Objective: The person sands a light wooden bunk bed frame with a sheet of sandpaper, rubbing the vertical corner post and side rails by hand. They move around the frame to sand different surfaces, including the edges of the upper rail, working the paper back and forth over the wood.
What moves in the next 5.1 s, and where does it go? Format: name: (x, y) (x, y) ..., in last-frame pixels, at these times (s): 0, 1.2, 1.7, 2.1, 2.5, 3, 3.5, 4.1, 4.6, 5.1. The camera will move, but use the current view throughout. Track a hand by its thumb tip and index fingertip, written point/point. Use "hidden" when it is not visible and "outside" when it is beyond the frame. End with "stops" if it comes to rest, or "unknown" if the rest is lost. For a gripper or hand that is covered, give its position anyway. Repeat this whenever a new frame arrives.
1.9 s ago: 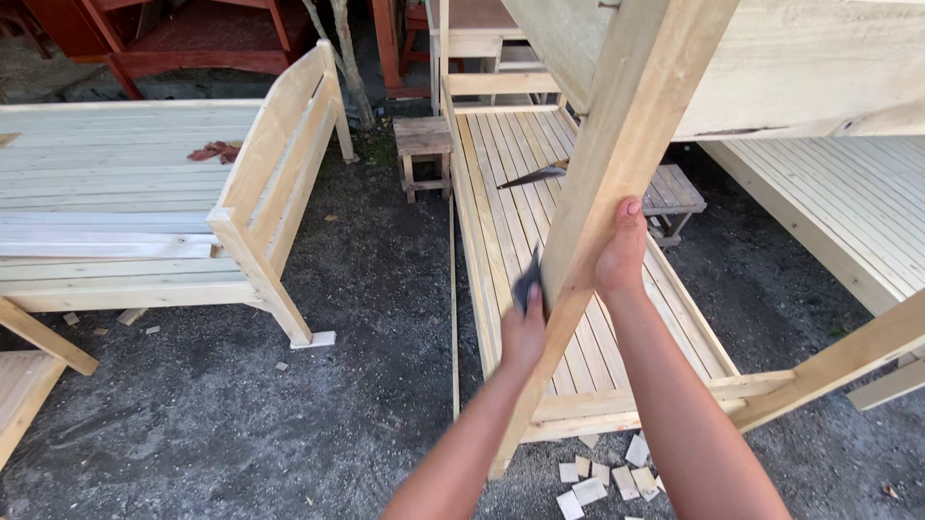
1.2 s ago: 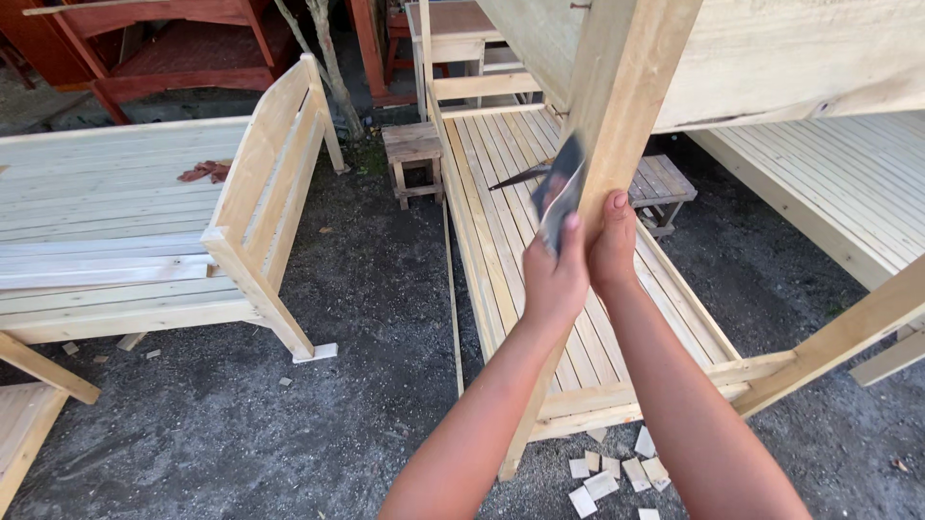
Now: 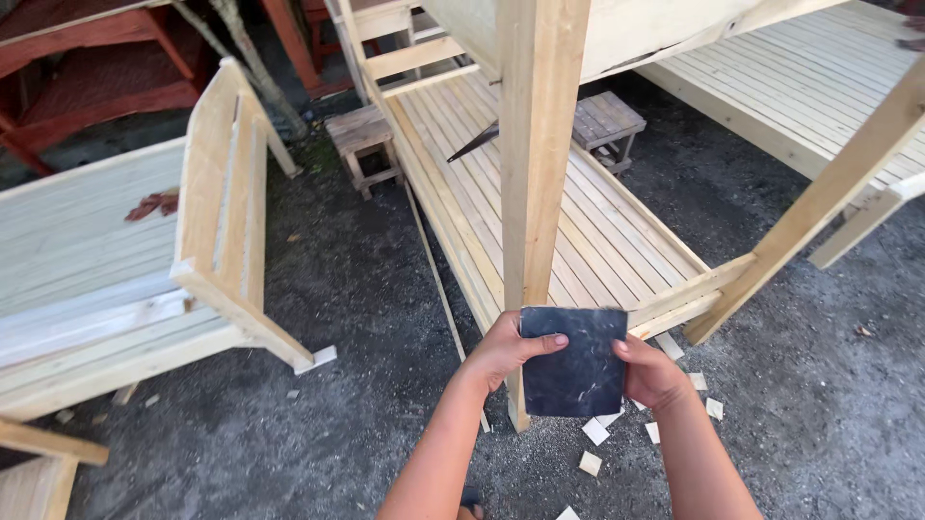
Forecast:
dark folded sandpaper sheet: (574, 361) (585, 275) (597, 290) (617, 264) (629, 281) (621, 279) (611, 292) (585, 323) (577, 325) (566, 345)
left hand: (565, 340)/(565, 326) (587, 208)/(637, 193) (602, 218)/(652, 209) (614, 205)/(663, 208) (613, 209)/(667, 204) (610, 222)/(657, 213) (607, 226)/(655, 221) (626, 236)/(658, 237) (612, 227)/(661, 221) (600, 229)/(650, 228)
right hand: (616, 342)/(584, 329) (560, 287)/(635, 236) (565, 305)/(651, 258) (581, 286)/(668, 234) (586, 303)/(679, 251) (572, 302)/(667, 249) (567, 313)/(653, 269) (550, 336)/(632, 294) (547, 337)/(630, 290) (531, 356)/(610, 318)

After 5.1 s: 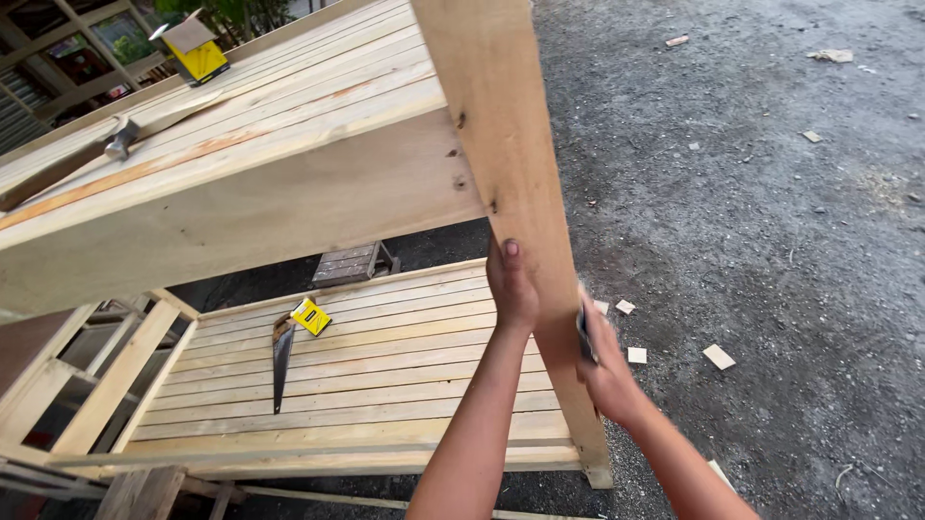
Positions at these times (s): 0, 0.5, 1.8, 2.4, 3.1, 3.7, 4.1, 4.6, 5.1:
dark folded sandpaper sheet: (585, 332) (570, 307) (533, 213) (558, 304) (535, 272) (557, 319) (545, 252) (560, 247) (580, 315)
left hand: (509, 247)/(516, 222) (495, 263)/(504, 250) (480, 262)/(497, 247) (478, 271)/(492, 252) (476, 276)/(493, 250) (479, 269)/(493, 272) (491, 261)/(504, 250) (498, 270)/(508, 230) (501, 268)/(508, 234)
right hand: (581, 372)/(579, 284) (555, 325)/(561, 216) (529, 270)/(533, 152) (537, 317)/(548, 220) (542, 336)/(546, 227) (543, 348)/(555, 257) (545, 306)/(553, 208) (557, 303)/(564, 193) (575, 354)/(575, 263)

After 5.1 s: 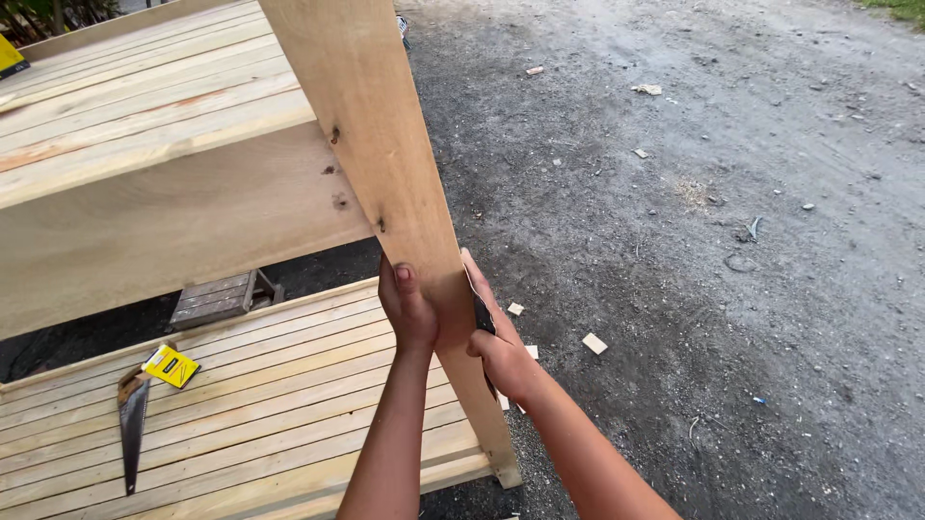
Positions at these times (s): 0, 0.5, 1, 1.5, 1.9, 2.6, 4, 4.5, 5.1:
dark folded sandpaper sheet: (481, 313) (467, 293) (440, 284) (440, 277) (434, 270) (454, 335) (377, 221) (374, 220) (427, 287)
left hand: (402, 275)/(405, 242) (391, 252)/(395, 234) (366, 263)/(382, 275) (369, 286)/(387, 295) (365, 285)/(386, 281) (366, 299)/(382, 270) (347, 273)/(361, 244) (349, 273)/(367, 235) (346, 283)/(373, 255)
right hand: (480, 351)/(472, 265) (456, 326)/(454, 247) (432, 318)/(434, 234) (442, 308)/(432, 219) (436, 311)/(429, 227) (436, 354)/(452, 281) (369, 257)/(388, 183) (368, 250)/(393, 177) (399, 342)/(431, 230)

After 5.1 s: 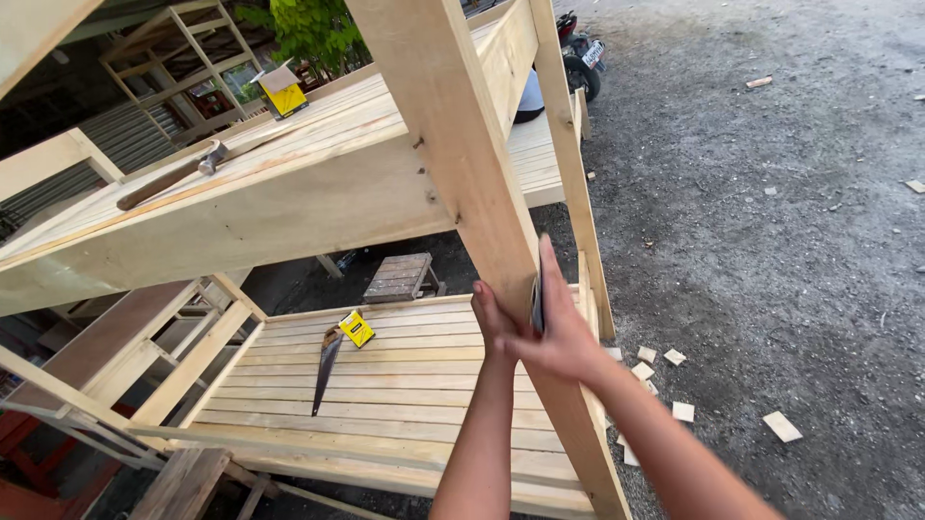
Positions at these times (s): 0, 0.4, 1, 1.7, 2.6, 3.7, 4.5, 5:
dark folded sandpaper sheet: (538, 300) (551, 310) (554, 305) (542, 308) (530, 254) (525, 301) (556, 361) (562, 370)
left hand: (472, 286)/(505, 265) (474, 290)/(501, 273) (468, 292)/(496, 281) (460, 303)/(485, 283) (462, 302)/(491, 281) (462, 303)/(492, 284) (462, 305)/(486, 279) (462, 303)/(485, 275)
right hand: (502, 348)/(551, 245) (525, 314)/(551, 256) (547, 317)/(548, 277) (545, 323)/(544, 283) (529, 267)/(529, 227) (521, 353)/(543, 295) (552, 389)/(560, 336) (560, 389)/(563, 340)

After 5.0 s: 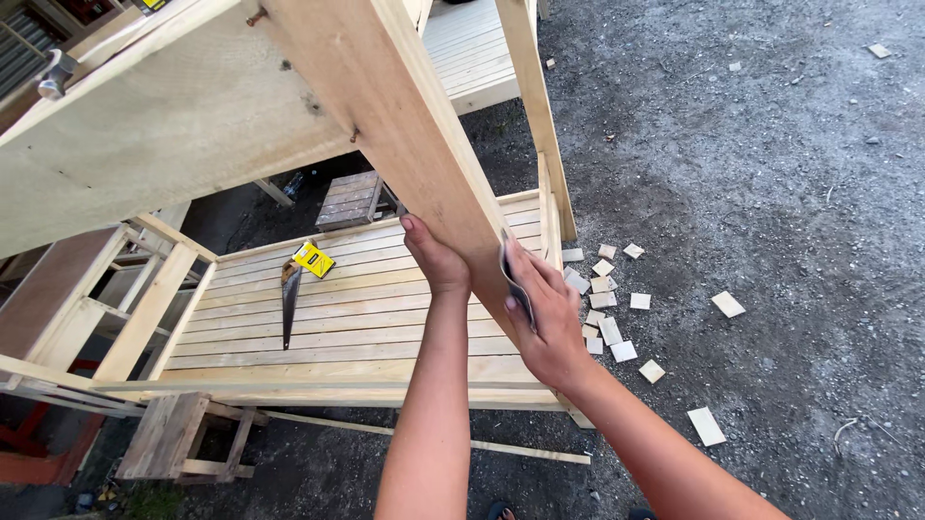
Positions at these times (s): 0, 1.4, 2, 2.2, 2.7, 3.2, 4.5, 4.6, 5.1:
dark folded sandpaper sheet: (516, 286) (539, 306) (510, 260) (537, 296) (537, 298) (505, 264) (526, 322) (528, 326) (532, 330)
left hand: (401, 224)/(427, 189) (405, 223)/(431, 192) (402, 225)/(433, 194) (401, 227)/(430, 194) (395, 235)/(414, 199) (390, 235)/(412, 201) (382, 234)/(397, 195) (384, 234)/(398, 194) (426, 258)/(446, 231)
right hand: (515, 306)/(514, 254) (524, 307)/(520, 261) (512, 284)/(509, 240) (522, 287)/(520, 249) (524, 304)/(522, 259) (480, 302)/(498, 208) (517, 361)/(530, 282) (514, 358)/(535, 285) (527, 340)/(533, 292)

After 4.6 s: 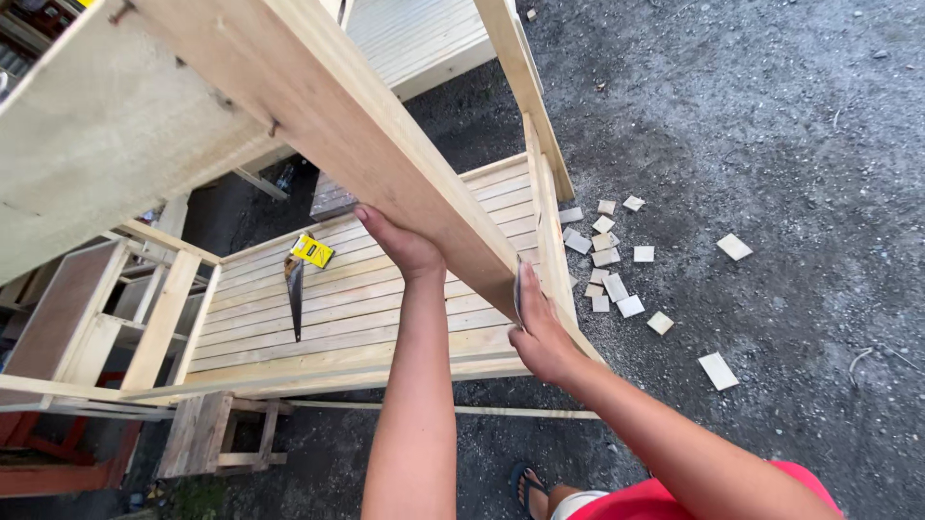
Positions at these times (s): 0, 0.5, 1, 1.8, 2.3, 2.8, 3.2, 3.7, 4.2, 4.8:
dark folded sandpaper sheet: (519, 295) (525, 298) (526, 294) (526, 278) (523, 271) (519, 273) (517, 278) (520, 278) (522, 277) (535, 296)
left hand: (357, 218)/(368, 174) (406, 238)/(426, 206) (440, 266)/(459, 237) (443, 269)/(459, 238) (444, 268)/(461, 240) (441, 271)/(462, 247) (443, 276)/(461, 244) stops
right hand: (508, 328)/(521, 252) (521, 308)/(522, 259) (515, 290)/(516, 254) (528, 294)/(527, 284) (530, 300)/(528, 266) (518, 301)/(526, 270) (527, 304)/(525, 267) (532, 308)/(533, 288) (526, 309)/(533, 294) (538, 322)/(537, 309)

